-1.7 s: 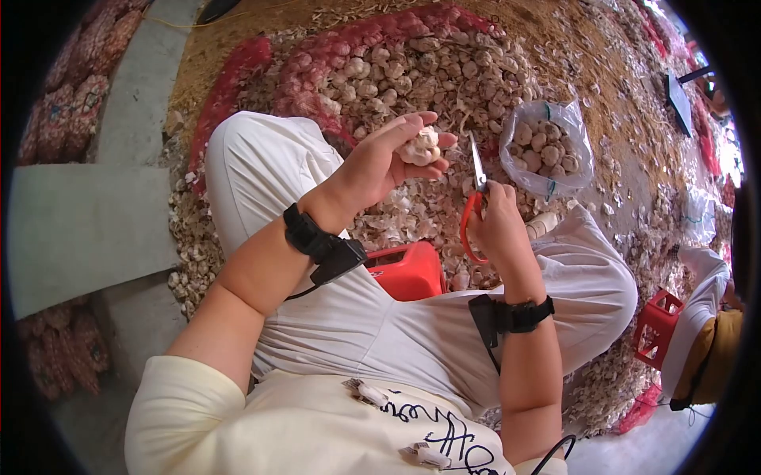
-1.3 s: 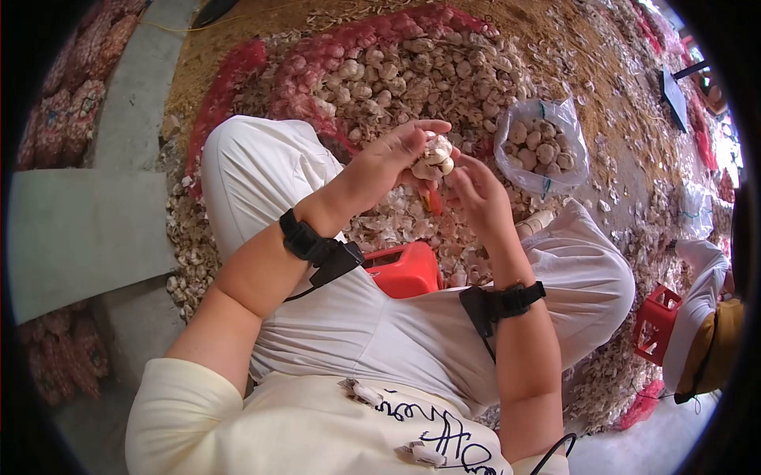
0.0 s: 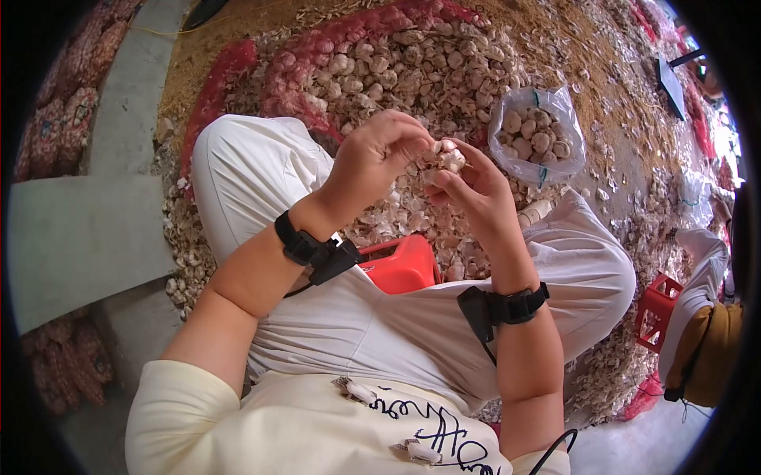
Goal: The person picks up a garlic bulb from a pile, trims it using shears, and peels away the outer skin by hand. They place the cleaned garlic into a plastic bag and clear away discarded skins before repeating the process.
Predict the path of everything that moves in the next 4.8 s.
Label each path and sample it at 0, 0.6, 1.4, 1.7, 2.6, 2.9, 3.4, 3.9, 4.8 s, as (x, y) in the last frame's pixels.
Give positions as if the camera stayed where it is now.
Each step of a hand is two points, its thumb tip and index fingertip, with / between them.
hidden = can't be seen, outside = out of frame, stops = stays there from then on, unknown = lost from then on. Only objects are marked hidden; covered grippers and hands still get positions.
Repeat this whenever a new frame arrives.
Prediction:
red and yellow handled shears: (439, 160) (439, 160) (439, 160) (439, 160) (439, 160) (444, 154) (447, 160) (449, 170) (451, 150)
lobed garlic bulb: (446, 158) (436, 154) (421, 149) hidden hidden hidden hidden hidden hidden
left hand: (423, 141)/(432, 133) (438, 167)/(438, 141) (428, 127)/(433, 138) (481, 121)/(482, 137) (434, 156)/(422, 157) (439, 156)/(433, 163) (446, 172)/(448, 181) (431, 165)/(413, 180) (336, 83)/(328, 79)
right hand: (439, 172)/(443, 145) (437, 185)/(454, 143) (477, 167)/(491, 136) (484, 170)/(496, 141) (446, 184)/(445, 164) (453, 187)/(454, 168) (471, 185)/(477, 153) (445, 191)/(455, 168) (429, 164)/(440, 164)

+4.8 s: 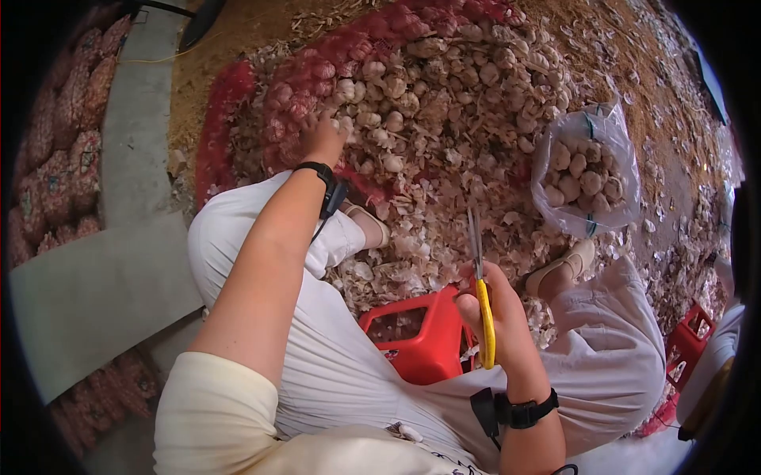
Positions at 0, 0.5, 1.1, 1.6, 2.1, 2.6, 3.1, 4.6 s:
red and yellow handled shears: (482, 291) (494, 298) (490, 363) (519, 402) (490, 382) (474, 366) (465, 373) (502, 380)
white garlic bulb: (342, 126) (405, 169) (423, 126) (430, 278) (447, 293) (429, 259) (432, 284) (475, 321)
left hand: (343, 121)/(333, 116) (413, 176)/(395, 162) (438, 136)/(433, 127) (442, 297)/(448, 258) (439, 293)/(466, 268) (391, 260)/(442, 235) (397, 276)/(454, 255) (470, 356)/(494, 303)
right hand: (453, 301)/(470, 275) (460, 318)/(481, 278) (454, 327)/(477, 300) (500, 352)/(489, 334) (461, 345)/(475, 308) (452, 337)/(489, 294) (453, 333)/(487, 301) (488, 329)/(489, 299)

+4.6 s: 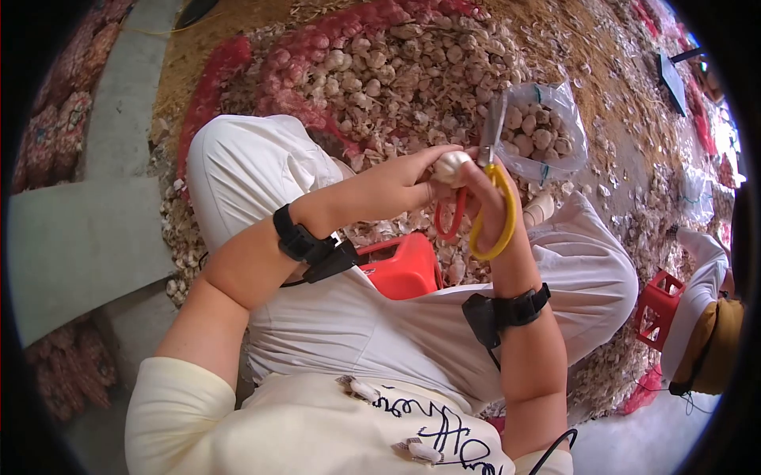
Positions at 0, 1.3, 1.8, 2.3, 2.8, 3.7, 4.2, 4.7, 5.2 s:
red and yellow handled shears: (487, 180) (491, 180) (470, 184) (478, 184) (477, 184) (477, 184) (490, 177) stops
white garlic bulb: (452, 169) (459, 159) (446, 169) (447, 168) (449, 164) (450, 164) (435, 156) (444, 155) (446, 169)
left hand: (453, 194)/(466, 151) (448, 181)/(441, 186) (451, 183)/(455, 155) (441, 151)/(440, 150) (435, 144)/(435, 145) (442, 160)/(451, 132) (418, 118)/(450, 142) (449, 174)/(454, 137) (445, 190)/(455, 150)
right hand: (465, 164)/(461, 154) (452, 172)/(477, 154) (438, 184)/(458, 148) (441, 183)/(458, 151) (440, 182)/(454, 155) (442, 184)/(460, 158) (455, 172)/(472, 144) (457, 173)/(476, 147) (461, 175)/(472, 154)

